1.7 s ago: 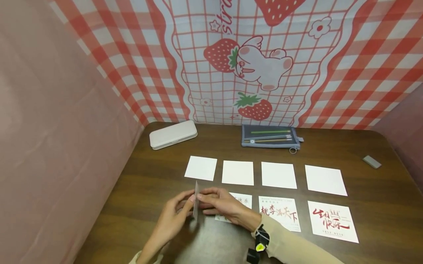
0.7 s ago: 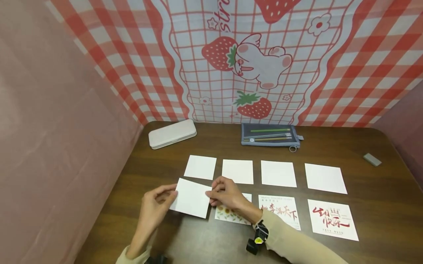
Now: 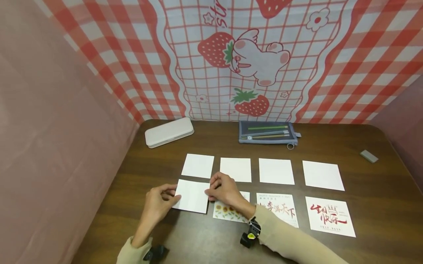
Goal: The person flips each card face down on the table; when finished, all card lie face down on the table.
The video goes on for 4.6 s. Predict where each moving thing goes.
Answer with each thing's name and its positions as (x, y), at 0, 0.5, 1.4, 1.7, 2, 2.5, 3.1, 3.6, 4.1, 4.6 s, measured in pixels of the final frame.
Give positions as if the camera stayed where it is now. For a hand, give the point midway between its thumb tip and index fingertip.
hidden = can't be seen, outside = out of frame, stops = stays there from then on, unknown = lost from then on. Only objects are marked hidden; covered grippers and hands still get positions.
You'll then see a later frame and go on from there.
left hand: (179, 192) (180, 194) (188, 191) (199, 192) (209, 192) (221, 194) (221, 197) (220, 195) (221, 196) (227, 199)
right hand: (207, 188) (208, 190) (219, 187) (228, 187) (237, 187) (250, 191) (252, 195) (252, 194) (252, 193) (249, 192)

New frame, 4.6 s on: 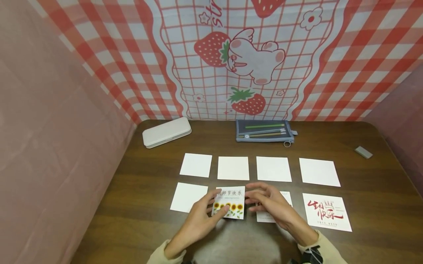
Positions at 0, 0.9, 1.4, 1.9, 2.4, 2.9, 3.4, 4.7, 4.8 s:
sunflower greeting card: (229, 202) (232, 200) (232, 194) (232, 193) (232, 196) (233, 199) (232, 201) stops
left hand: (225, 198) (231, 195) (225, 190) (216, 190) (216, 193) stops
right hand: (246, 189) (234, 192) (238, 190) (246, 190) (248, 192) (248, 194) (247, 196) stops

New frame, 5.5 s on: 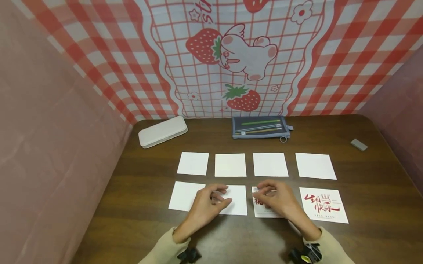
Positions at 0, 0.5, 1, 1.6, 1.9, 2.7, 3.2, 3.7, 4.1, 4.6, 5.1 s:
left hand: (229, 194) (249, 194) (258, 194) (258, 194) (258, 193) (260, 192) (261, 192) (263, 195) (269, 202) (269, 199) (268, 192)
right hand: (254, 192) (267, 191) (278, 189) (280, 189) (282, 190) (281, 189) (284, 188) (289, 186) (291, 182) (281, 189) (270, 195)

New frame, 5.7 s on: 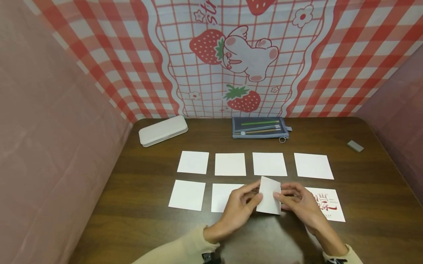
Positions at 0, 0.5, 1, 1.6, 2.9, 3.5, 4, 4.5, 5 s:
left hand: (261, 187) (254, 187) (254, 190) (255, 192) (274, 193) (304, 197) (312, 194) stops
right hand: (277, 190) (284, 189) (286, 190) (287, 190) (309, 187) (329, 190) (335, 190) stops

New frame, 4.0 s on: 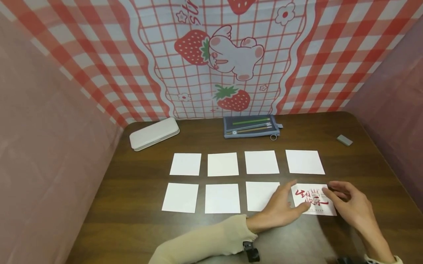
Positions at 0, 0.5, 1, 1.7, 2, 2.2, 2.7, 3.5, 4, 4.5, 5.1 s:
birthday card with red calligraphy: (313, 199) (314, 199) (315, 199) (316, 198) (314, 197) (310, 195) (306, 196) (305, 194) (308, 194) (311, 194) (314, 195)
left hand: (302, 191) (305, 190) (305, 191) (306, 192) (308, 192) (307, 190) (304, 188) (297, 184) (292, 187) (293, 188) (293, 190)
right hand: (326, 185) (326, 186) (326, 186) (331, 185) (331, 182) (328, 181) (310, 187) (308, 186) (316, 186) (321, 186) (323, 187)

